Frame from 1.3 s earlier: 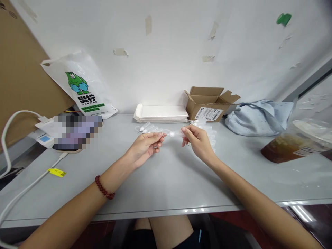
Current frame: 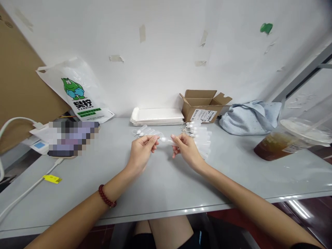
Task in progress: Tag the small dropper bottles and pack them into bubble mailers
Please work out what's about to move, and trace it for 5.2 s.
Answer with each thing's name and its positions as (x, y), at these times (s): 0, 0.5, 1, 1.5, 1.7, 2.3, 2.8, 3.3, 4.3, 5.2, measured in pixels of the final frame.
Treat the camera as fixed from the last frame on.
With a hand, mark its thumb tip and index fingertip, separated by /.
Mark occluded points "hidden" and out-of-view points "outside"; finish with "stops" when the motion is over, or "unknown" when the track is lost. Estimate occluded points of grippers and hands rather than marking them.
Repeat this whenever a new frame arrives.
small clear dropper bottle with white cap: (168, 140) (165, 142) (165, 140) (169, 141) (169, 141) (171, 137) (143, 125) stops
small clear dropper bottle with white cap: hidden hidden hidden hidden hidden hidden hidden (195, 124) (196, 124) (172, 130)
left hand: (159, 136)/(159, 139) (159, 137)/(160, 141) (158, 136)/(158, 139) (163, 140)/(162, 146) (162, 139)/(162, 145) (161, 136)/(163, 143) (137, 130)/(139, 134) (135, 130)/(137, 132) (145, 135)/(146, 137) (162, 141)/(162, 145)
right hand: (170, 134)/(176, 144) (169, 134)/(177, 145) (169, 138)/(176, 146) (172, 137)/(178, 143) (171, 137)/(174, 141) (173, 134)/(176, 138) (190, 124)/(190, 125) (200, 124)/(198, 124) (196, 126)/(195, 126) (179, 129)/(177, 129)

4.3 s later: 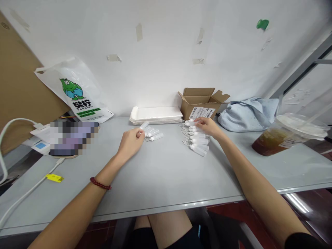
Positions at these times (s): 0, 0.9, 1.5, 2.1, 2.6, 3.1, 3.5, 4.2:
small clear dropper bottle with white cap: (195, 122) (171, 128) (170, 131) (170, 131) (169, 131) (168, 134) (167, 138) (166, 134)
left hand: (145, 133)/(146, 136) (162, 138)/(161, 142) (160, 136)/(159, 142) (160, 137)/(159, 143) (158, 135)/(158, 141) (159, 137)/(158, 144) (161, 141)/(158, 147) (156, 134)/(154, 142)
right hand: (195, 123)/(194, 123) (178, 127)/(176, 126) (177, 128)/(175, 130) (177, 129)/(175, 130) (177, 129)/(176, 130) (174, 131)/(174, 134) (171, 134)/(173, 138) (171, 133)/(172, 136)

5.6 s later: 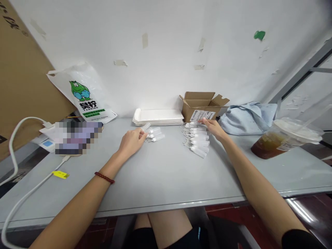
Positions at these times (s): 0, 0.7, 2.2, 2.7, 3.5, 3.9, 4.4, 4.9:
small clear dropper bottle with white cap: (196, 123) (194, 123) (172, 132) (173, 133) (172, 135) (173, 138) (174, 144) (171, 144)
left hand: (147, 133)/(145, 137) (148, 131)/(147, 133) (162, 137)/(163, 140) (163, 137)/(163, 142) (164, 139)/(162, 147) (165, 144)/(165, 149) (167, 150)/(166, 157) (164, 149)/(162, 156)
right hand: (202, 117)/(198, 123) (201, 117)/(195, 121) (178, 128)/(178, 133) (178, 128)/(179, 134) (177, 131)/(178, 137) (178, 133)/(179, 138) (176, 137)/(177, 143) (174, 139)/(179, 147)

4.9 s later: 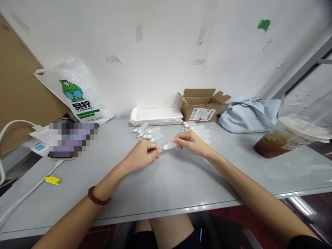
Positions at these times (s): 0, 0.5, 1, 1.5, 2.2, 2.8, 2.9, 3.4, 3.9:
small clear dropper bottle with white cap: (170, 145) (171, 143) (172, 141) (152, 124) (145, 128) hidden hidden hidden hidden
small clear dropper bottle with white cap: hidden hidden hidden hidden (194, 124) (196, 124) (198, 123) (174, 131) (174, 134)
left hand: (162, 151)/(161, 159) (163, 150)/(164, 155) (164, 148)/(163, 153) (143, 130)/(142, 133) (139, 130)/(137, 137) (147, 135)/(144, 143) (149, 135)/(146, 143) (160, 141)/(161, 140) (163, 147)/(162, 147)
right hand: (173, 140)/(178, 149) (174, 137)/(181, 146) (175, 134)/(182, 144) (189, 120)/(187, 123) (201, 126)/(199, 126) (200, 122)/(201, 124) (201, 119)/(203, 121) (181, 127)/(182, 130) (179, 127)/(181, 132)

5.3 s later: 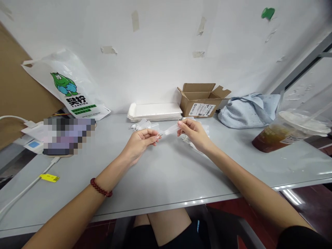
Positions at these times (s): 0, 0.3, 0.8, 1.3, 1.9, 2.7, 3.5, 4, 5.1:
small clear dropper bottle with white cap: (171, 130) (171, 131) (168, 134) (169, 133) (172, 132) (172, 133) (146, 127) hidden hidden
left hand: (162, 137)/(159, 135) (162, 138)/(158, 137) (160, 138)/(157, 138) (161, 138)/(157, 138) (163, 138)/(154, 138) (164, 139)/(162, 144) (146, 132)/(147, 136) (148, 128)/(144, 132) (154, 132)/(153, 133)
right hand: (178, 122)/(178, 128) (176, 123)/(178, 129) (173, 128)/(177, 132) (174, 126)/(178, 133) (178, 126)/(183, 131) (179, 121)/(183, 132) (192, 117)/(192, 120) (201, 125)/(202, 124) (197, 116)/(197, 118)

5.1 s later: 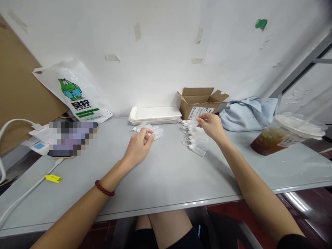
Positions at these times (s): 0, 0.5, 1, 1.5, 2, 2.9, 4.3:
small clear dropper bottle with white cap: (193, 122) (172, 132) (171, 133) (171, 134) (172, 133) (171, 133) (170, 136)
left hand: (155, 135)/(153, 135) (161, 138)/(161, 138) (161, 137)/(161, 139) (162, 137)/(162, 139) (162, 137)/(162, 140) (162, 138)/(163, 140) (162, 138)/(161, 145)
right hand: (197, 119)/(196, 121) (177, 127)/(178, 130) (176, 129)/(176, 129) (176, 129)/(176, 129) (176, 128)/(177, 129) (176, 129)/(177, 129) (175, 130)/(175, 133)

